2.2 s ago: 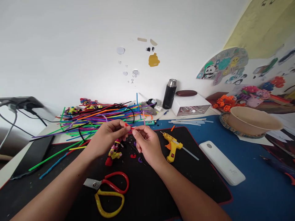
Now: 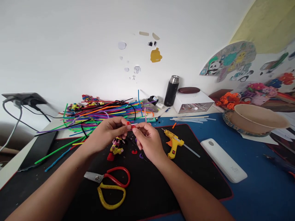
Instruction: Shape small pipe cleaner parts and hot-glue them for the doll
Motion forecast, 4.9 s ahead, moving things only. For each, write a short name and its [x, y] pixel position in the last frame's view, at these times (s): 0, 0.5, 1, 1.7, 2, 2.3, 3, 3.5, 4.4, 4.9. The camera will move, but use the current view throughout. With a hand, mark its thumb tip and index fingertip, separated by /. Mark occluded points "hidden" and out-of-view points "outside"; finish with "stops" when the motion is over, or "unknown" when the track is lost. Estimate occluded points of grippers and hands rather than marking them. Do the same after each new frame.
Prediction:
small red pipe cleaner piece: [130, 125] [130, 128] [130, 127] [132, 129] [131, 131] [129, 135] [130, 127] [131, 128] [128, 135] [130, 127]
left hand: [135, 128]/[128, 130] [131, 128]/[127, 130] [131, 126]/[127, 129] [133, 127]/[128, 131] [131, 128]/[128, 132] [129, 131]/[128, 134] [133, 128]/[128, 130] [132, 128]/[127, 131] [129, 132]/[125, 135] [131, 126]/[127, 129]
right hand: [133, 128]/[135, 131] [131, 130]/[136, 133] [133, 127]/[135, 131] [134, 130]/[138, 133] [133, 135]/[135, 136] [130, 140]/[131, 141] [133, 127]/[135, 131] [134, 127]/[135, 130] [130, 138]/[132, 139] [130, 129]/[133, 132]

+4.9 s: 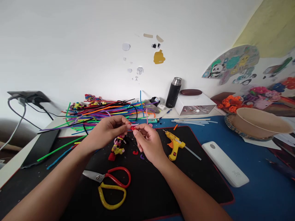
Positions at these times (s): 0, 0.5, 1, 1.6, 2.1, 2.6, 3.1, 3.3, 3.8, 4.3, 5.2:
small red pipe cleaner piece: [132, 128] [134, 129] [134, 128] [133, 129] [134, 129] [132, 132] [131, 130] [133, 129] [133, 129] [130, 136] [133, 130]
left hand: [133, 126]/[129, 129] [135, 129]/[130, 133] [134, 125]/[130, 130] [134, 126]/[129, 129] [135, 125]/[130, 130] [132, 131]/[128, 134] [132, 129]/[127, 132] [134, 129]/[128, 132] [135, 130]/[129, 133] [132, 134]/[129, 137] [135, 133]/[129, 134]
right hand: [132, 130]/[135, 133] [134, 130]/[137, 135] [136, 127]/[137, 131] [135, 128]/[136, 130] [136, 128]/[138, 131] [134, 135]/[135, 137] [131, 133]/[133, 135] [132, 131]/[134, 134] [134, 130]/[136, 133] [132, 139]/[134, 140] [134, 130]/[136, 133]

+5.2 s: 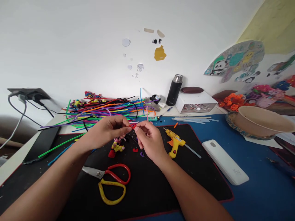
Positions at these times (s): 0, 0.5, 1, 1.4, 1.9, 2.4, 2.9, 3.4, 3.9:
small red pipe cleaner piece: [133, 128] [132, 131] [130, 131] [129, 133] [128, 135] [129, 131] [129, 131] [130, 135] [136, 150]
left hand: [134, 130]/[128, 132] [131, 130]/[129, 134] [130, 128]/[129, 130] [129, 131]/[127, 134] [129, 135]/[125, 137] [128, 130]/[127, 131] [130, 130]/[126, 134] [132, 135]/[126, 138] [134, 147]/[132, 152]
right hand: [134, 127]/[136, 131] [132, 133]/[134, 136] [131, 131]/[135, 134] [131, 133]/[134, 135] [128, 135]/[132, 137] [131, 130]/[135, 133] [129, 131]/[133, 134] [137, 123]/[139, 127] [138, 123]/[139, 128]

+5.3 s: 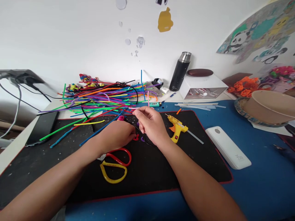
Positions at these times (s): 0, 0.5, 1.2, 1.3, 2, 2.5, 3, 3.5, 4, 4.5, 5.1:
small red pipe cleaner piece: [137, 136] [137, 135] [137, 136] [137, 135] [136, 135] [137, 135] [137, 134] [130, 112] [132, 113] [131, 111] [132, 115]
left hand: [133, 133]/[130, 139] [133, 132]/[131, 136] [132, 138]/[133, 136] [132, 137]/[134, 135] [129, 134]/[130, 134] [133, 132]/[134, 133] [135, 130]/[136, 131] [130, 117]/[125, 118] [134, 120]/[130, 119] [133, 115]/[126, 119] [130, 119]/[127, 121]
right hand: [132, 109]/[135, 115] [131, 110]/[135, 116] [131, 108]/[135, 115] [131, 108]/[135, 116] [131, 110]/[134, 116] [129, 111]/[133, 117] [130, 112]/[133, 117] [131, 110]/[135, 116] [132, 114]/[133, 117] [133, 111]/[134, 113] [134, 116]/[133, 117]

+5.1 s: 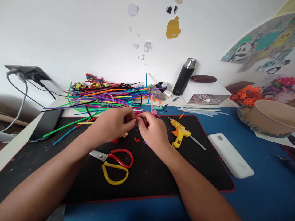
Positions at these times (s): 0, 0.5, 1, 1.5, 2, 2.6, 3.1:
small red pipe cleaner piece: [136, 117] [137, 119] [138, 119] [137, 118] [136, 115] [135, 121] [138, 136]
left hand: [134, 121]/[131, 123] [134, 122]/[132, 124] [134, 122]/[132, 125] [134, 122]/[131, 124] [134, 119]/[130, 121] [133, 123]/[129, 126] [136, 131]/[136, 135]

